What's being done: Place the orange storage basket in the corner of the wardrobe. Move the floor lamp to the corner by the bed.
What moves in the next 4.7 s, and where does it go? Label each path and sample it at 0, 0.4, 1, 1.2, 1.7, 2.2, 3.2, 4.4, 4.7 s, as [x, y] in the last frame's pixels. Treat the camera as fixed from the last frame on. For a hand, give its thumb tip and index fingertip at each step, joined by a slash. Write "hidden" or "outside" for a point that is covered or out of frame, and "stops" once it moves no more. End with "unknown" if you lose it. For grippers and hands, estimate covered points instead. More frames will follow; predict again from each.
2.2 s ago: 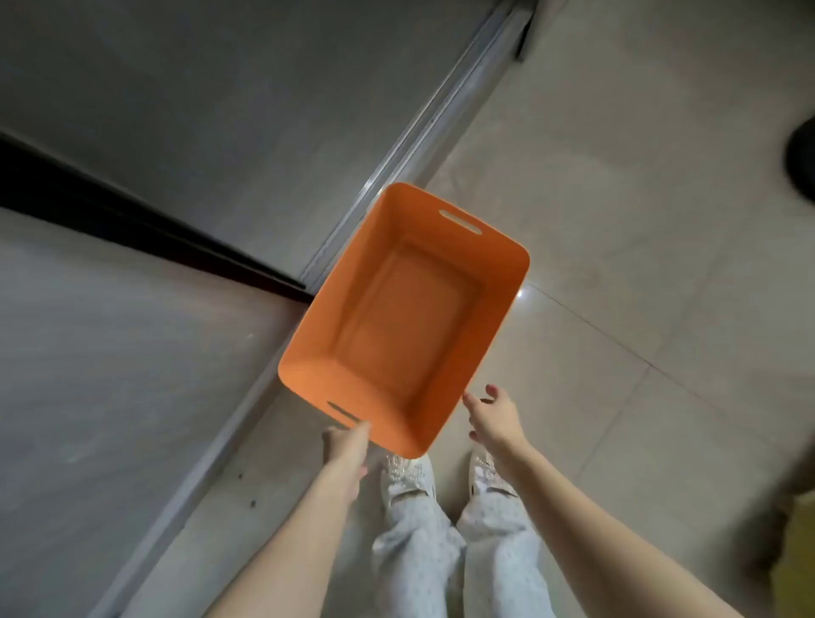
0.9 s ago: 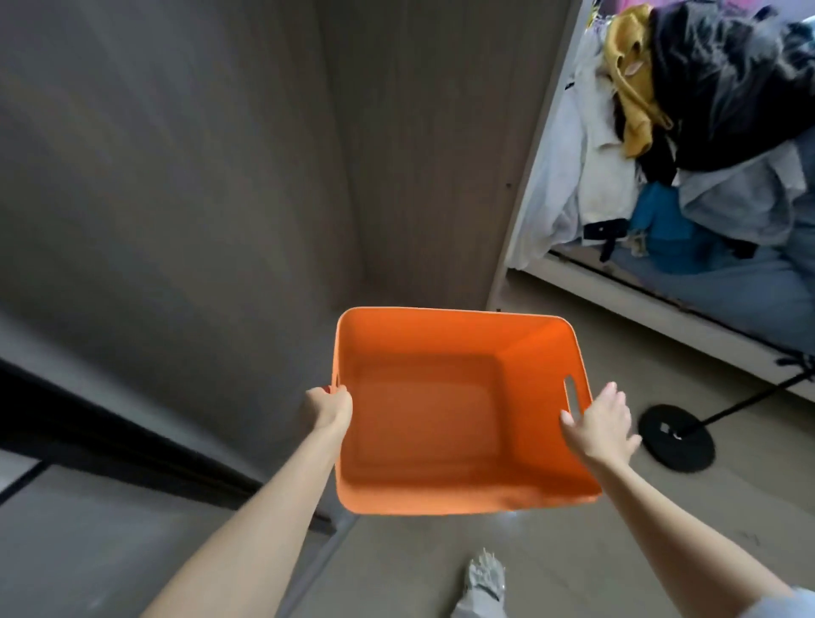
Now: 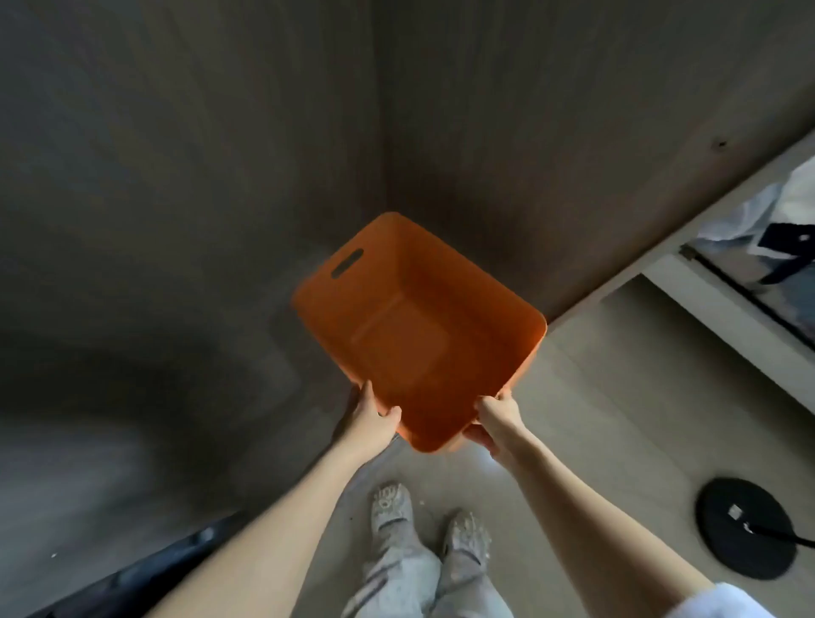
orange storage basket: [419, 331] [422, 310] [413, 274] [408, 276] [408, 276] [408, 276] hidden hidden hidden
left hand: [397, 400]/[364, 372] [407, 358]/[387, 332] [426, 328]/[414, 312] [431, 360]/[420, 344] [669, 445]/[653, 426] outside unknown
right hand: [470, 392]/[480, 379] [465, 363]/[461, 353] [465, 348]/[464, 340] [487, 375]/[474, 369] [753, 553]/[725, 521] outside unknown

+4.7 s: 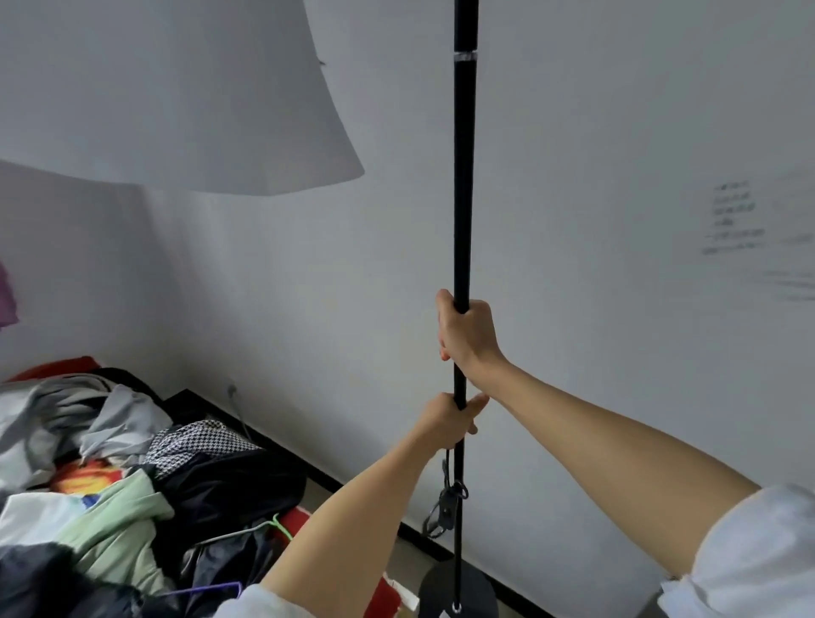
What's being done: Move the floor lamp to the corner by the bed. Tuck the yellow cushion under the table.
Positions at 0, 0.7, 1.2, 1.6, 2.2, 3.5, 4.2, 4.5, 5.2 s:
black floor lamp: [461, 299] [388, 349] [369, 356] [367, 344] outside stops
left hand: [483, 394]/[474, 427] [402, 385]/[401, 391] [366, 405]/[354, 400] [390, 388]/[378, 378] [394, 553]/[391, 531] unknown
right hand: [441, 295]/[456, 325] [388, 330]/[400, 340] [364, 329]/[377, 341] [378, 335]/[375, 333] [448, 554]/[446, 548] unknown

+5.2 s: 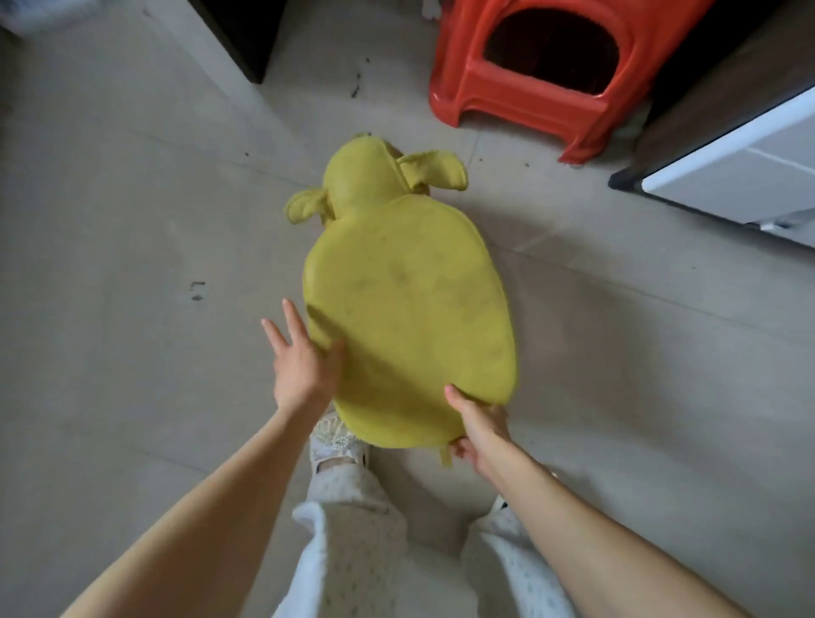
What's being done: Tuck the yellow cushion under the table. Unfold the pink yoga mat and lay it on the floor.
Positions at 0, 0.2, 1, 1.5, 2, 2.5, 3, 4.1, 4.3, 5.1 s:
yellow animal-shaped cushion: [407, 310] [360, 236] [293, 76] outside outside outside outside hidden hidden hidden
left hand: [344, 338]/[287, 296] [337, 320]/[285, 271] [278, 194]/[285, 130] [227, 58]/outside [287, 12]/outside outside unknown
right hand: [440, 387]/[461, 402] [396, 337]/[399, 344] [337, 280]/[370, 191] [305, 94]/[327, 7] [331, 36]/outside [218, 22]/[265, 35] unknown

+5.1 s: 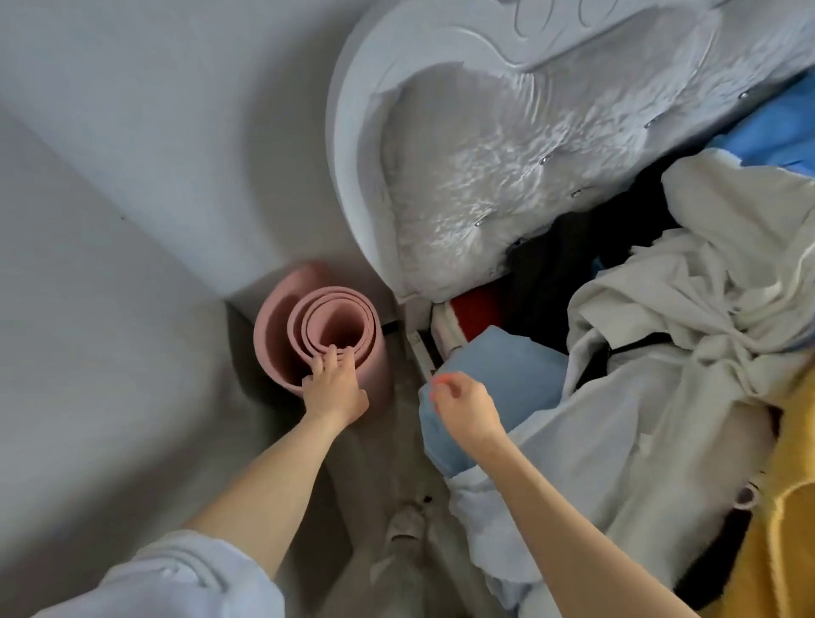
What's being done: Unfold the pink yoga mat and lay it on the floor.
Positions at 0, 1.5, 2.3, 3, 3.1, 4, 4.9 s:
pink yoga mat: [325, 342] [351, 531] outside hidden hidden hidden hidden
left hand: [362, 388]/[348, 342] [375, 573]/[383, 521] outside unknown
right hand: [443, 381]/[431, 376] [436, 549]/[417, 524] outside unknown

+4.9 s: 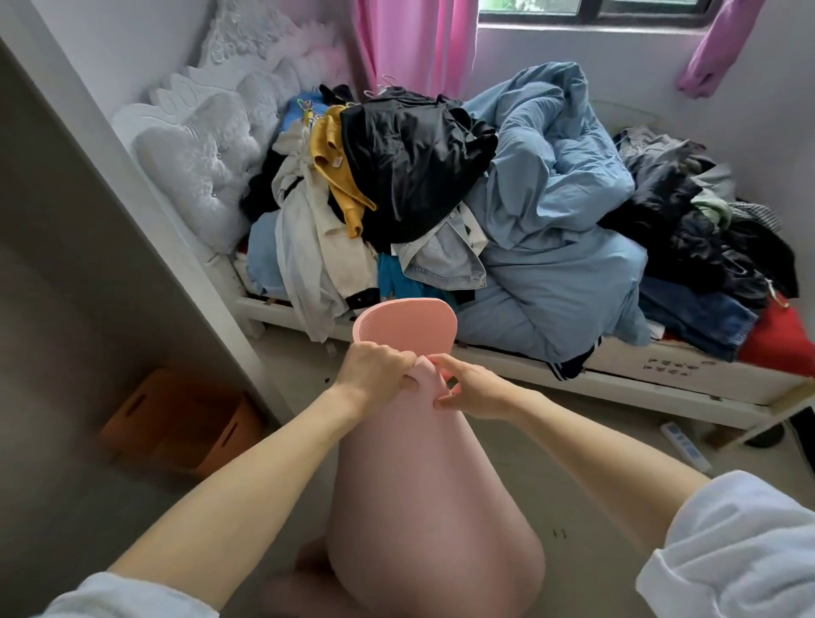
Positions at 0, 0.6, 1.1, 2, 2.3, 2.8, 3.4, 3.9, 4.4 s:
pink yoga mat: [427, 471] [465, 426] [520, 515] outside outside outside outside outside outside
left hand: [419, 366]/[402, 357] [465, 292]/[452, 303] [464, 361]/[450, 293] outside outside outside outside outside outside
right hand: [435, 404]/[422, 361] [453, 375]/[487, 332] [514, 412]/[514, 399] outside outside outside outside outside outside

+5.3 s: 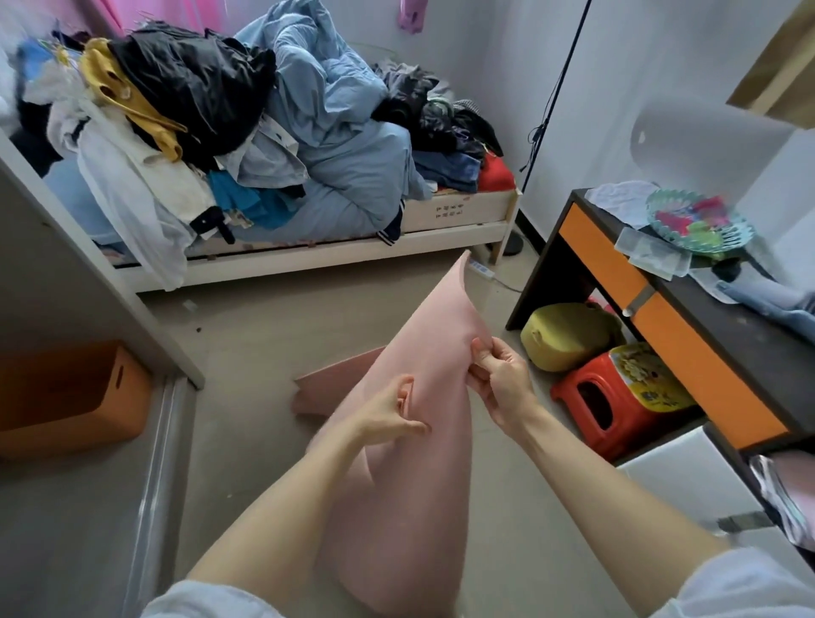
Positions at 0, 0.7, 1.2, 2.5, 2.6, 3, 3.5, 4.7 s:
pink yoga mat: [405, 452] [490, 474] [439, 450] [416, 522] [430, 538] outside outside outside
left hand: [427, 435]/[412, 384] [412, 378]/[397, 368] [451, 343]/[436, 297] [491, 425]/[483, 429] [515, 438]/[505, 443] outside outside outside
right hand: [469, 340]/[463, 340] [568, 385]/[544, 383] [488, 361]/[483, 358] [490, 546]/[533, 514] [531, 569]/[552, 523] outside outside outside

